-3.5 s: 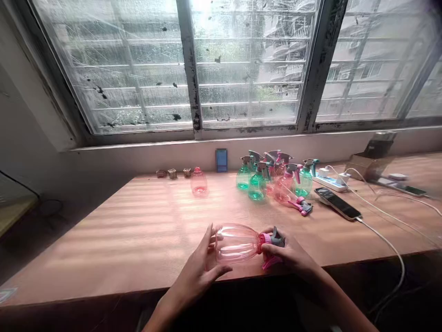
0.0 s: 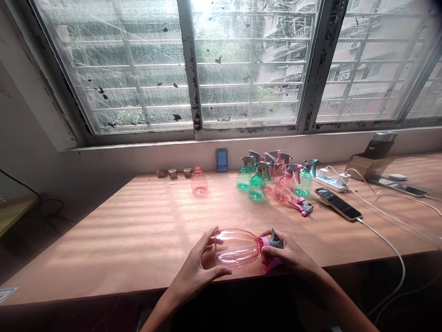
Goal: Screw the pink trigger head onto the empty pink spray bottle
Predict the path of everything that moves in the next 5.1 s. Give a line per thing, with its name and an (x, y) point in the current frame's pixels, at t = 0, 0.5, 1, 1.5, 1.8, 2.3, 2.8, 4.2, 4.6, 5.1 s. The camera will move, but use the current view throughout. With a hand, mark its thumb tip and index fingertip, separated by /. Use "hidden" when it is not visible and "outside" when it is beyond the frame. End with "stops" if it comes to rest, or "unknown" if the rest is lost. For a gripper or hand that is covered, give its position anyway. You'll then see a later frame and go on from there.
pink spray bottle with trigger head: (241, 247) (223, 232) (226, 237) (227, 240) (241, 234) (285, 199) (274, 194) stops
clear pink bottle body: (200, 183) (200, 183) (200, 183) (200, 183) (200, 183) (200, 183) (200, 183) (212, 202) (203, 224) (213, 225)
pink and grey trigger head: (305, 207) (305, 207) (305, 207) (305, 207) (305, 207) (305, 207) (305, 207) (317, 221) (326, 244) (262, 236)
left hand: (229, 270)/(219, 227) (204, 229)/(210, 226) (205, 231)/(212, 228) (210, 234)/(212, 226) (220, 244)/(225, 230) (228, 257)/(232, 240) (223, 253)/(232, 248) (214, 212)/(207, 196) (199, 237)/(191, 216) (202, 226)/(202, 216)
right hand: (261, 248)/(260, 243) (264, 263)/(254, 221) (261, 257)/(253, 227) (263, 246)/(253, 233) (279, 223)/(266, 229) (284, 180)/(283, 170) (271, 177)/(272, 166) (307, 225)/(310, 216) (318, 257)/(323, 235) (278, 217)/(260, 221)

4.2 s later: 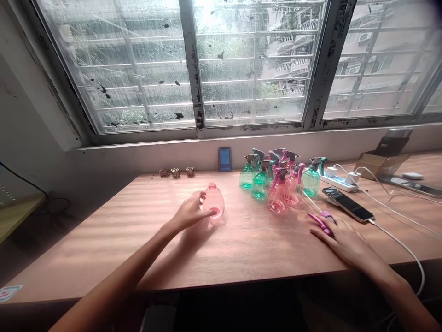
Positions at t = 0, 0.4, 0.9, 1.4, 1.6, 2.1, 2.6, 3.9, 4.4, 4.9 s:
clear pink bottle body: (214, 202) (204, 226) (215, 227) (222, 233) (219, 244) (233, 260) (233, 260) (242, 251) (243, 250) (245, 253)
pink and grey trigger head: (325, 222) (335, 248) (266, 239) (261, 237) (298, 233) (297, 232) (293, 229) (288, 244) (288, 239) (288, 239)
left hand: (217, 211)/(209, 196) (200, 238)/(193, 216) (204, 227)/(203, 216) (210, 229)/(217, 223) (203, 230)/(216, 227) (224, 251)/(228, 236) (227, 255)/(229, 237) (240, 277)/(226, 222) stops
right hand: (313, 226)/(316, 216) (326, 260)/(331, 237) (282, 218)/(264, 222) (270, 227)/(271, 217) (295, 218)/(295, 216) (299, 216)/(300, 214) (300, 216)/(299, 213) (270, 253)/(267, 246) (270, 248)/(265, 230) (272, 249)/(267, 239)

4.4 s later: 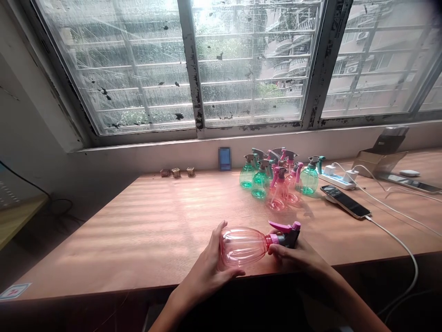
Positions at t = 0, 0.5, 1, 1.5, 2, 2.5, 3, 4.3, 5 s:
left hand: (241, 274)/(226, 221) (242, 274)/(228, 222) (237, 265)/(226, 223) (232, 254)/(225, 221) (244, 284)/(226, 221) (244, 283)/(225, 221) (241, 269)/(228, 223) stops
right hand: (270, 244)/(265, 228) (271, 245)/(266, 236) (272, 245)/(274, 240) (271, 244)/(271, 239) (272, 245)/(274, 244) (272, 246)/(274, 246) (274, 240)/(275, 238) stops

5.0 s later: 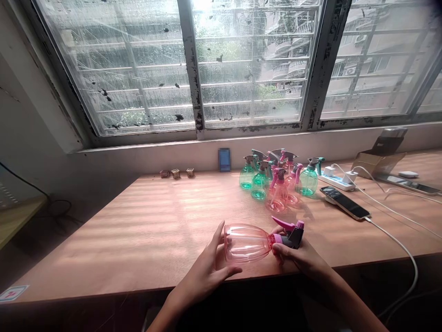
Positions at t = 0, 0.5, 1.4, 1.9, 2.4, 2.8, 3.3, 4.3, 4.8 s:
left hand: (239, 270)/(223, 221) (238, 271)/(225, 222) (241, 272)/(233, 228) (241, 275)/(233, 229) (240, 274)/(231, 224) (237, 269)/(224, 223) (239, 273)/(228, 225) (237, 272)/(223, 222) (235, 267)/(223, 222)

